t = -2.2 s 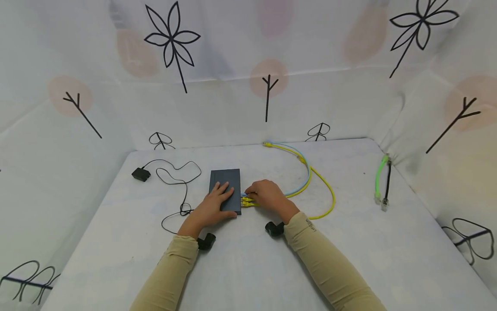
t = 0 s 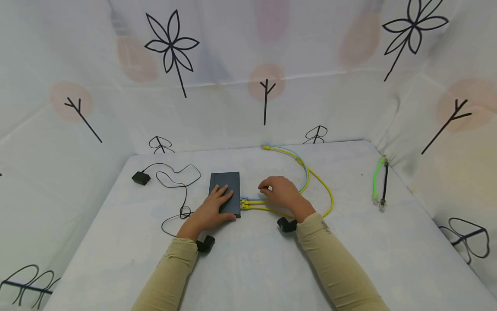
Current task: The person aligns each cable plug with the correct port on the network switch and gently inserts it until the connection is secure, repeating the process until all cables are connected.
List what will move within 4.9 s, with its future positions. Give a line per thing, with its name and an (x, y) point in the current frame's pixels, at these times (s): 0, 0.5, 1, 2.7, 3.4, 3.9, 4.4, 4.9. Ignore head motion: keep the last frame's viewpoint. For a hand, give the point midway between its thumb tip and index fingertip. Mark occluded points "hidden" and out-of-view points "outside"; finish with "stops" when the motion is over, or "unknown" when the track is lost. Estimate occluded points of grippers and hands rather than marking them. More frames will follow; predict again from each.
right hand: (266, 191) (280, 184) (293, 179) (344, 173) (364, 178) (376, 182) (383, 189) (376, 191)

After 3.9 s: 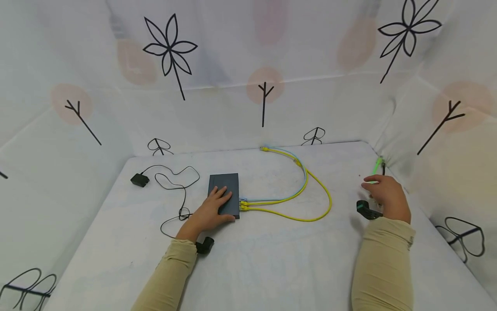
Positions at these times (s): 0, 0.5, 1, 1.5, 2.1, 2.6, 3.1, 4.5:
short green network cable: (377, 169) (374, 176) (366, 176) (359, 173) (339, 167) (328, 169) (319, 169) (296, 179)
right hand: (373, 183) (380, 189) (373, 191) (363, 187) (345, 181) (328, 174) (320, 170) (284, 180)

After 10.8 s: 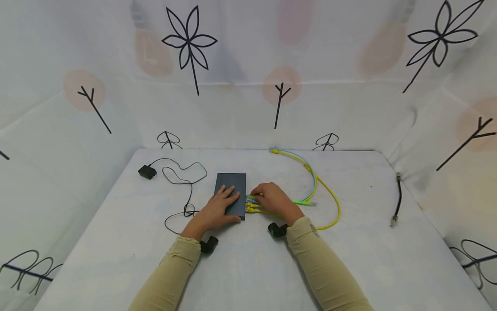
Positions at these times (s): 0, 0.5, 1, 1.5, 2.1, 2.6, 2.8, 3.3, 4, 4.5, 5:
short black network cable: (400, 199) (400, 199) (400, 199) (400, 199) (400, 199) (400, 199) (400, 199) (400, 199) (400, 199) (400, 199) (428, 195)
right hand: (259, 197) (259, 198) (265, 198) (276, 193) (302, 181) (331, 175) (341, 175) (358, 179) (384, 182) (393, 188) (405, 196)

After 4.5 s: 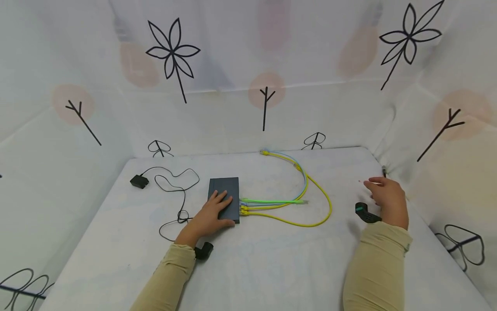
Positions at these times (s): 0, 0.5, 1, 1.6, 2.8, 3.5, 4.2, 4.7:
short black network cable: (384, 174) (388, 181) (386, 186) (383, 183) (370, 177) (349, 180) stops
right hand: (378, 182) (389, 188) (389, 197) (380, 194) (360, 179) (352, 180) (335, 188) (334, 187)

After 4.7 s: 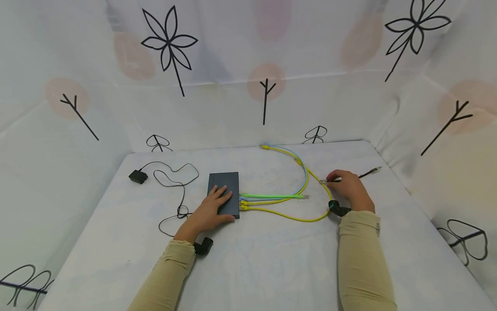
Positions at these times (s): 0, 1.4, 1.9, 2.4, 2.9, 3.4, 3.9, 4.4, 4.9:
short black network cable: (352, 178) (346, 173) (340, 171) (329, 172) (319, 172) (307, 175) (298, 178) (291, 181) (283, 184)
right hand: (336, 182) (331, 180) (324, 175) (312, 176) (303, 177) (290, 179) (282, 182) (274, 185) (265, 189)

